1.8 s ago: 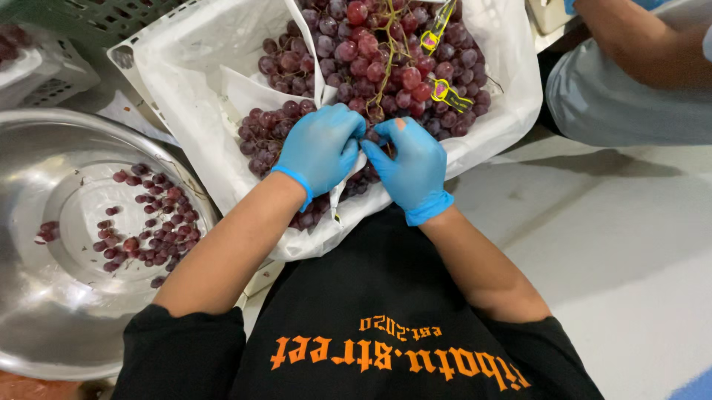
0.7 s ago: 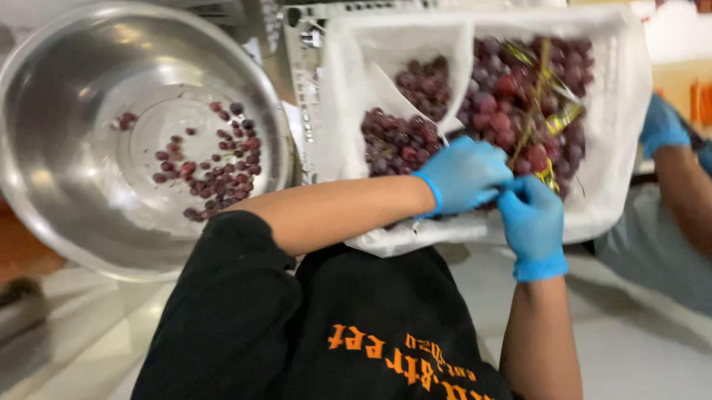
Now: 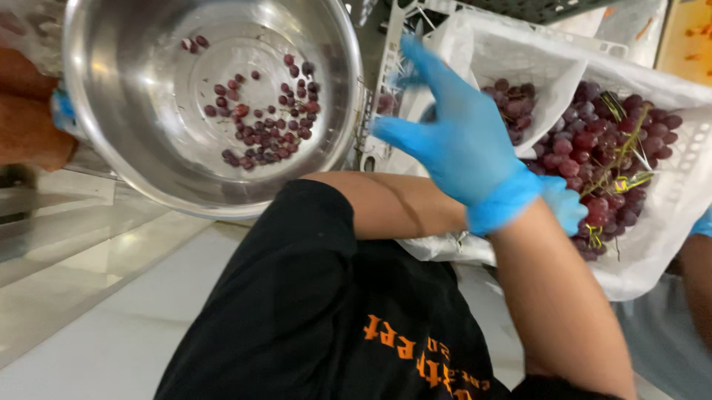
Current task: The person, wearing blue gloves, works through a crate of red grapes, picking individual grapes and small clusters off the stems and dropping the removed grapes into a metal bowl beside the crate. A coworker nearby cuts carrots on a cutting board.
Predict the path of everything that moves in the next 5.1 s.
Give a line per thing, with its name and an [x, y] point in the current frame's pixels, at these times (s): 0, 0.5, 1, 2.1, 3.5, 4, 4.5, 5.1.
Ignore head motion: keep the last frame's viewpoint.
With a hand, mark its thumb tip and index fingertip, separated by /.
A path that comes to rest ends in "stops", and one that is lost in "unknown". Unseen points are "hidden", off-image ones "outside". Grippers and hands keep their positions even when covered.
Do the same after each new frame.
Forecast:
red grape bunch with long green stem: [603, 176] [563, 179] [551, 170] [539, 175] [543, 178] [551, 179] [554, 181] [555, 175]
handful of red grapes: hidden hidden [516, 201] [489, 191] [513, 236] [516, 245] [503, 191] [499, 187]
left hand: [577, 227]/[579, 224] [520, 179]/[514, 183] [509, 191]/[507, 185] [490, 195]/[498, 197] [502, 231]/[508, 220] [501, 235]/[504, 228] [506, 188]/[527, 194] [500, 201]/[513, 194]
right hand: [386, 120]/[408, 54] [530, 231]/[546, 224] [509, 207]/[521, 206] [521, 250]/[519, 247] [498, 229]/[506, 224] [499, 238]/[504, 237] [540, 241]/[535, 225] [493, 205]/[501, 197]

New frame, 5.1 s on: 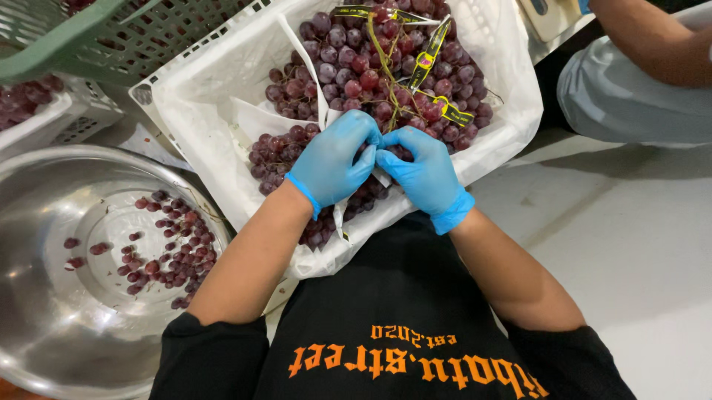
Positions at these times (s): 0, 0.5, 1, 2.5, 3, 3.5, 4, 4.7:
red grape bunch with long green stem: [389, 91] [390, 86] [387, 88] [391, 99] [393, 94] [398, 81] stops
left hand: [372, 151]/[373, 139] [368, 152]/[365, 136] [373, 158]/[371, 146] outside [401, 162]/[395, 128] [409, 152]/[410, 137] [413, 157]/[413, 148] [398, 126]/[405, 108]
right hand: [378, 155]/[378, 141] [367, 149]/[369, 140] [377, 157]/[380, 157] [385, 173]/[373, 154] [422, 165]/[421, 142] [419, 149]/[427, 141] [425, 156]/[426, 153] [455, 132]/[445, 124]

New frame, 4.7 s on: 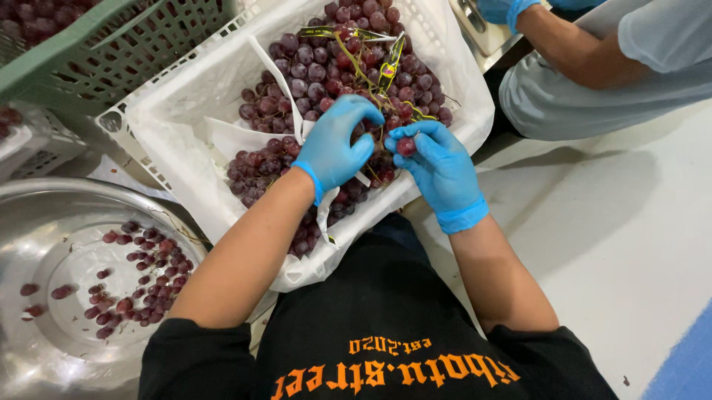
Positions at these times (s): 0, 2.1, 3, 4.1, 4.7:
red grape bunch with long green stem: [367, 98] [370, 108] [374, 111] [370, 109] [367, 113]
left hand: [369, 136]/[374, 118] [264, 17]/outside [360, 167]/[356, 155] [364, 181]/[365, 177] [366, 186]/[360, 183]
right hand: [422, 137]/[412, 131] [394, 156]/[388, 146] [373, 171]/[375, 147] [376, 176]/[377, 166] [373, 186]/[369, 180]

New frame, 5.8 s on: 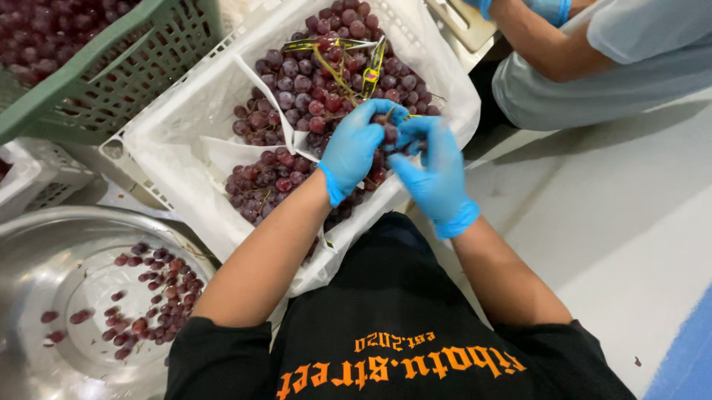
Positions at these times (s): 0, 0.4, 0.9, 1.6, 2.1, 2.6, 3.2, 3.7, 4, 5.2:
handful of red grapes: [390, 133] [427, 144] [428, 156] [449, 140] [465, 128] [440, 143] [413, 160] [482, 124] [466, 131] [415, 155]
left hand: [386, 131]/[401, 115] [394, 141]/[397, 139] [400, 164]/[401, 154] [389, 149]/[386, 146] [366, 110]/[369, 114] [382, 127]/[385, 119] [391, 162]/[389, 155] [365, 121]/[362, 118] [367, 112]/[368, 112] [384, 159]/[402, 131]
right hand: [401, 150]/[408, 127] [411, 146]/[418, 136] [415, 157]/[415, 152] [527, 108]/[515, 124] [482, 115]/[450, 117] [398, 159]/[402, 121] [403, 157]/[408, 152] [496, 105]/[477, 131] [405, 147]/[396, 135] [399, 155]/[400, 150]

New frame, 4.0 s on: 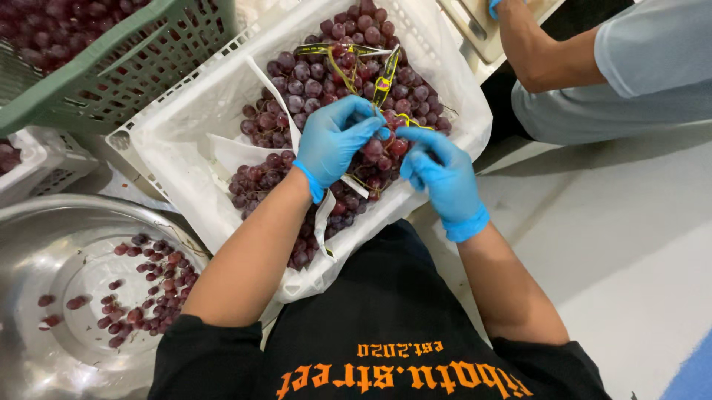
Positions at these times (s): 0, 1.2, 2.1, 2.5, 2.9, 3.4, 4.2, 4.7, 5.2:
handful of red grapes: [475, 147] [423, 166] hidden hidden hidden hidden hidden hidden [382, 210]
left hand: [377, 119]/[377, 119] [390, 168]/[411, 141] [377, 133]/[375, 140] [364, 110]/[374, 123] [368, 111]/[381, 120] [378, 126]/[390, 119] [393, 150]/[385, 142] [388, 155]/[386, 152] [385, 152]/[386, 147]
right hand: [413, 157]/[405, 144] [406, 164]/[407, 160] [438, 151]/[435, 151] [406, 154]/[405, 142] [377, 160]/[389, 151] [388, 145]/[396, 136] [393, 156]/[395, 137] [401, 166]/[397, 156] [386, 212]/[375, 214]

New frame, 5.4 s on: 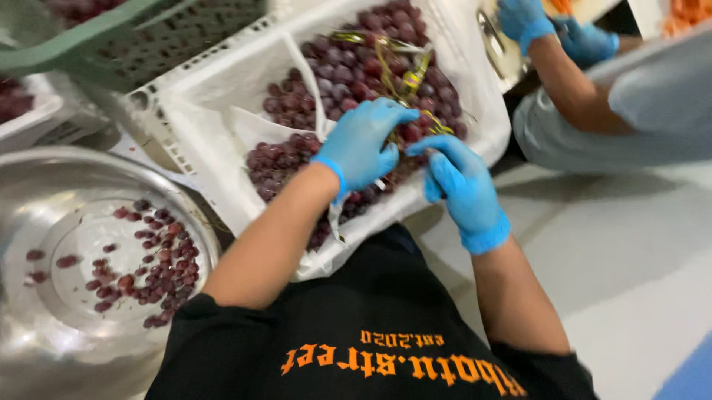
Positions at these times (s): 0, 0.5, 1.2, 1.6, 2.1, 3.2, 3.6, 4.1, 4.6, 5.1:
red grape bunch with long green stem: [395, 109] [388, 114] [388, 114] [388, 114] [397, 110] [399, 123] stops
handful of red grapes: [399, 190] [419, 158] hidden hidden hidden hidden hidden hidden hidden hidden
left hand: [401, 147]/[414, 121] [241, 180]/[241, 178] [236, 199]/[199, 166] [362, 154]/[358, 144] [415, 143]/[426, 122] [403, 153]/[400, 145] [398, 145]/[393, 135] [402, 148]/[405, 150] [408, 161]/[405, 153] [403, 129]/[396, 124]
right hand: [433, 159]/[416, 154] [414, 127]/[392, 137] [389, 10]/[358, 4] [417, 154]/[427, 135] [422, 154]/[431, 149] [425, 173]/[429, 171] [440, 151]/[432, 127] [421, 158]/[418, 147] [417, 161]/[421, 154] [462, 136]/[452, 129]

